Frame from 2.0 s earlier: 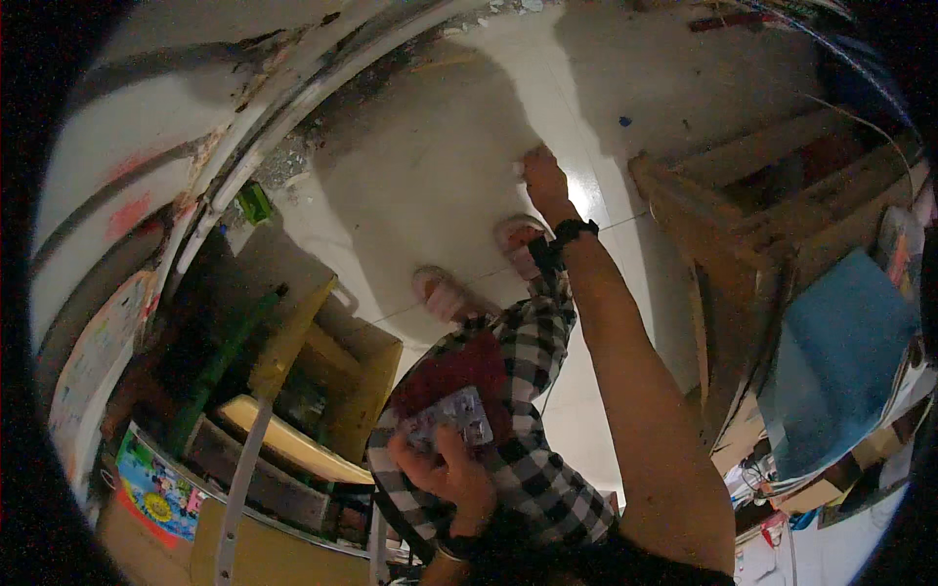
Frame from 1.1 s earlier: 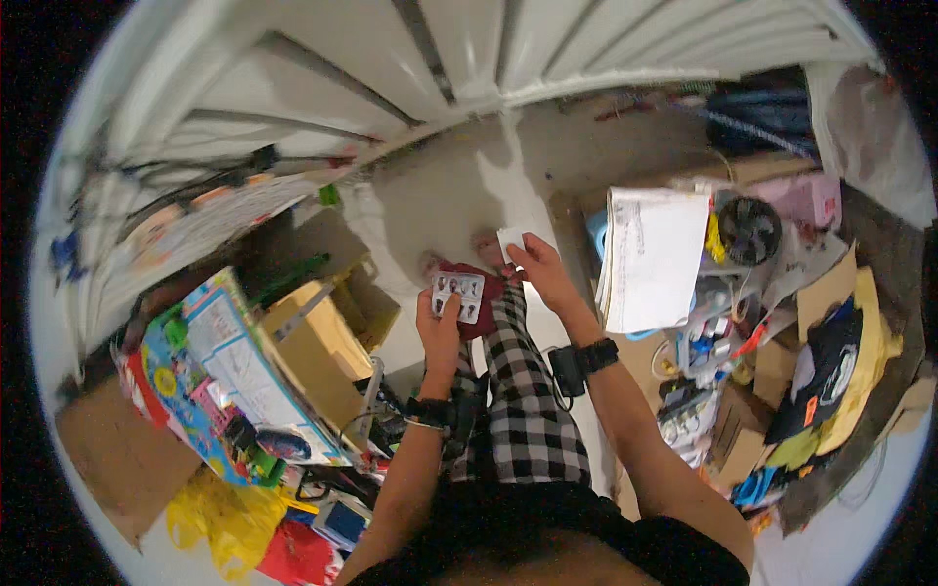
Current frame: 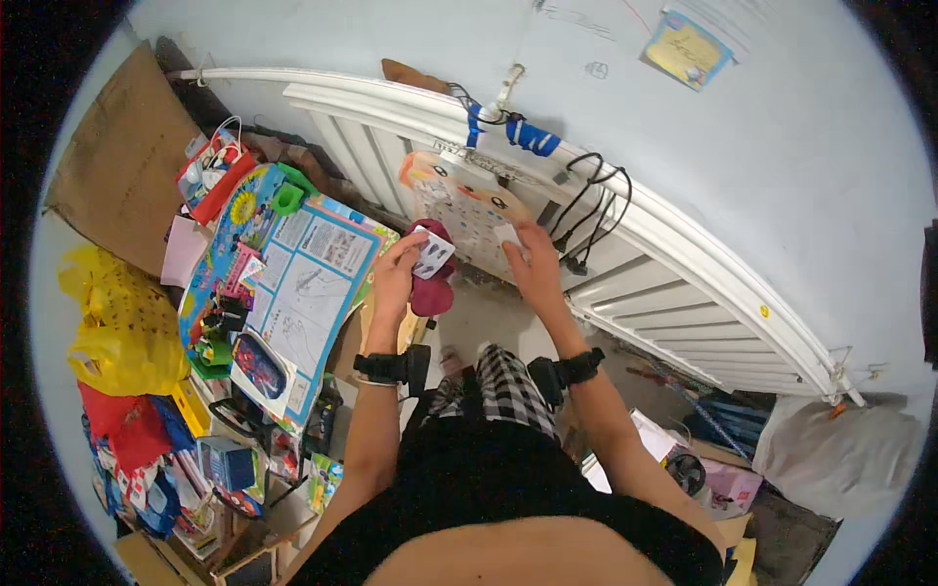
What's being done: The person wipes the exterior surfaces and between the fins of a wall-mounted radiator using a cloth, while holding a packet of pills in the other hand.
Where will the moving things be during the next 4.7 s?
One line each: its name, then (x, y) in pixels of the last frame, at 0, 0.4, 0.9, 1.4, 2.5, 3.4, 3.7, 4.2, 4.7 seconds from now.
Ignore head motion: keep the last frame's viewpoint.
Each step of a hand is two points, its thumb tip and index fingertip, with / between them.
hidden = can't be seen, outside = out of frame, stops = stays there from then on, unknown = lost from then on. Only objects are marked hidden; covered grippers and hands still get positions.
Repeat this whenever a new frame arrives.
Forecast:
dark red cloth: (431, 286) (412, 276) (415, 277) (381, 269) (397, 274) (404, 276) (408, 276) (411, 277) (425, 274)
small white battery cover: (506, 234) (473, 229) (448, 231) (447, 199) (432, 201) stops
orange and white cartoon learning chart: (462, 208) (431, 205) (419, 276) (415, 289) (431, 273) (448, 264) (452, 261) (458, 256) (469, 250)
left hand: (414, 250)/(424, 236) (414, 233)/(413, 228) (426, 228)/(420, 226) (405, 224)/(398, 233) (420, 228)/(418, 233) (427, 226)/(412, 241) (430, 226)/(414, 242) (432, 227)/(418, 245) (443, 227)/(425, 243)
right hand: (509, 244)/(515, 232) (479, 234)/(476, 219) (456, 233)/(442, 221) (458, 203)/(452, 198) (442, 202)/(447, 189) (458, 195)/(456, 185) (456, 192)/(454, 184) (453, 195)/(453, 182) (449, 204)/(448, 188)

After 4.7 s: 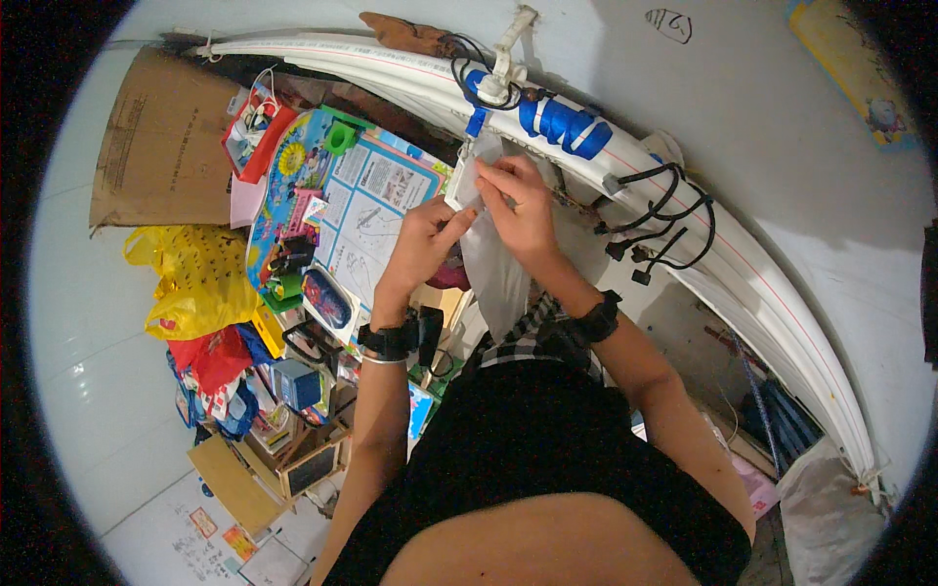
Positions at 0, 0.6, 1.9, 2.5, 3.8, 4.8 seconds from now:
dark red cloth: (450, 272) (480, 273) (470, 263) (445, 201) (490, 177) (448, 180)
silver pill blister pack: hidden hidden (467, 235) (562, 252) (522, 250) (522, 256)
orange and white cartoon learning chart: (494, 258) (493, 248) (447, 230) (447, 230) (486, 222) (481, 217)
left hand: (472, 216)/(454, 230) (514, 230)/(505, 213) (456, 226)/(455, 194) (443, 186)/(438, 169) (483, 174)/(489, 163) (447, 149)/(446, 136)
right hand: (482, 185)/(480, 164) (505, 206)/(513, 170) (482, 245)/(493, 231) (571, 231)/(559, 218) (504, 206)/(525, 202) (498, 206)/(514, 199)

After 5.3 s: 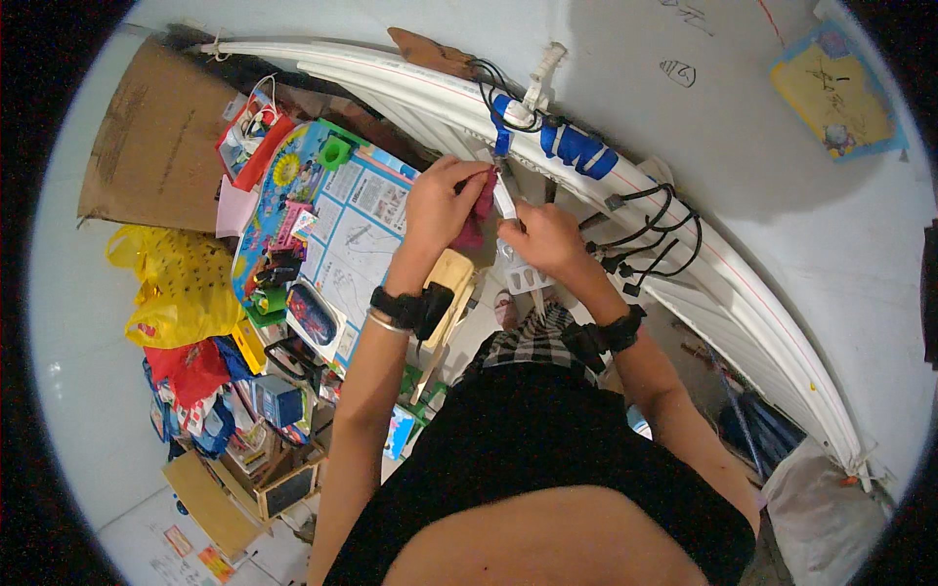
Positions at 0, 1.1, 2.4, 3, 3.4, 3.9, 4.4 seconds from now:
left hand: (481, 177)/(485, 166) (469, 160)/(471, 149) (477, 171)/(475, 159) (464, 166)/(458, 155) (474, 169)/(471, 158) stops

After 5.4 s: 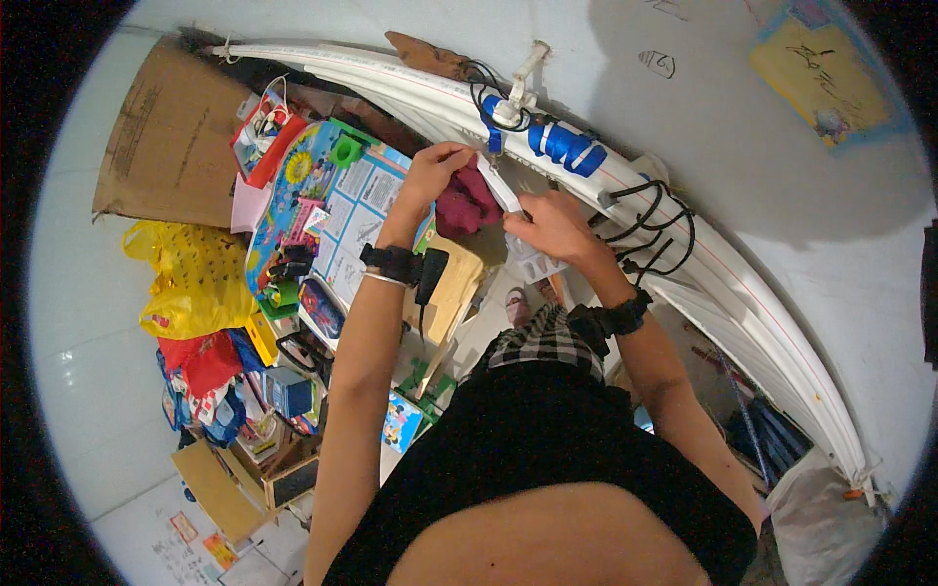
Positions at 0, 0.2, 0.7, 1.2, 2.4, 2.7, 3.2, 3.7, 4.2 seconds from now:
dark red cloth: (467, 202) (463, 206) (456, 207) (336, 305) (362, 337) (308, 390) (317, 442) (647, 443) (741, 381)
silver pill blister pack: (532, 259) (533, 259) (538, 252) (583, 264) (594, 295) (578, 344) (605, 392) (635, 478) (688, 410)
orange and white cartoon learning chart: (513, 211) (512, 212) (517, 219) (534, 252) (518, 189) stops
left hand: (469, 156)/(473, 155) (471, 162)/(474, 151) (462, 171)/(460, 154) (303, 292)/(306, 278) (335, 332)/(341, 323) (283, 390)/(289, 379) (289, 438)/(301, 420) (653, 455)/(672, 432) (644, 353)/(657, 334)
right hand: (508, 220)/(527, 219) (510, 220)/(526, 217) (516, 208)/(530, 205) (534, 226)/(554, 240) (585, 245)/(597, 223) (573, 303)/(575, 282) (607, 365)/(611, 355) (652, 447)/(664, 418) (729, 389)/(750, 376)

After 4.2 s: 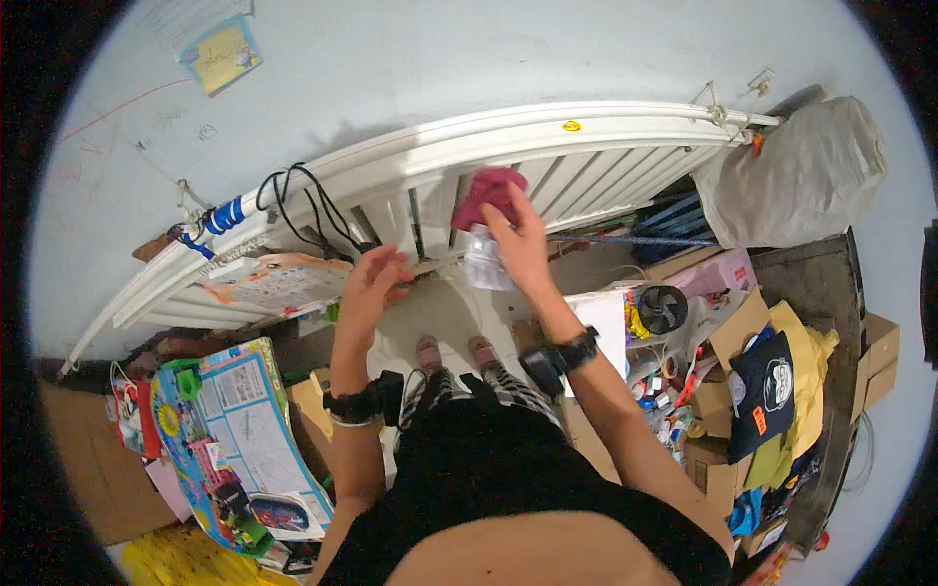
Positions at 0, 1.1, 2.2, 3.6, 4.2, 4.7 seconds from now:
dark red cloth: (488, 196) (550, 134) (727, 138) (688, 159) (569, 105) (484, 131)
silver pill blister pack: (490, 259) (525, 174) (459, 104) (496, 107) (470, 103) (179, 225)
left hand: (397, 266)/(400, 250) (525, 179)/(516, 184) (460, 109)/(444, 107) (495, 112)/(488, 115) (460, 112)/(456, 112) (185, 241)/(180, 238)
right hand: (485, 210)/(492, 188) (536, 144)/(536, 133) (710, 127)/(718, 126) (700, 152)/(704, 145) (562, 127)/(571, 104) (505, 147)/(488, 114)

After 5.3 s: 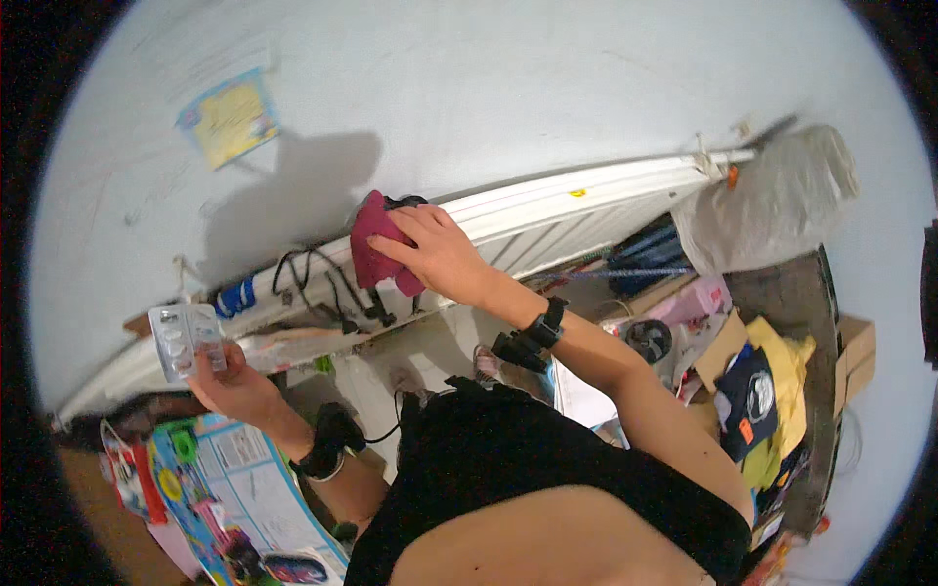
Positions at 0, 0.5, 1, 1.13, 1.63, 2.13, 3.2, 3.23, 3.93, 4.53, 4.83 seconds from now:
dark red cloth: (381, 243) (424, 256) (531, 221) (600, 195) (642, 184) (697, 192) (684, 189) (683, 189) (673, 187) (547, 215) (601, 195)
silver pill blister pack: (188, 340) (257, 213) (381, 111) (359, 109) (328, 112) (346, 100) (323, 102) (321, 105) (333, 106) (370, 111) (389, 114)
left hand: (196, 358)/(200, 351) (262, 242)/(255, 233) (388, 123)/(371, 119) (372, 123)/(354, 121) (345, 125)/(324, 126) (364, 121)/(335, 117) (343, 118)/(307, 111) (342, 119)/(306, 112) (343, 123)/(329, 132) (379, 122)/(364, 121) (394, 127)/(380, 123)
right hand: (409, 256)/(379, 239) (437, 281)/(424, 259) (532, 243)/(526, 222) (601, 214)/(602, 196) (641, 197)/(645, 183) (694, 202)/(700, 192) (677, 197)/(688, 191) (673, 197)/(686, 190) (665, 199)/(674, 189) (554, 236)/(557, 215) (595, 207)/(601, 193)

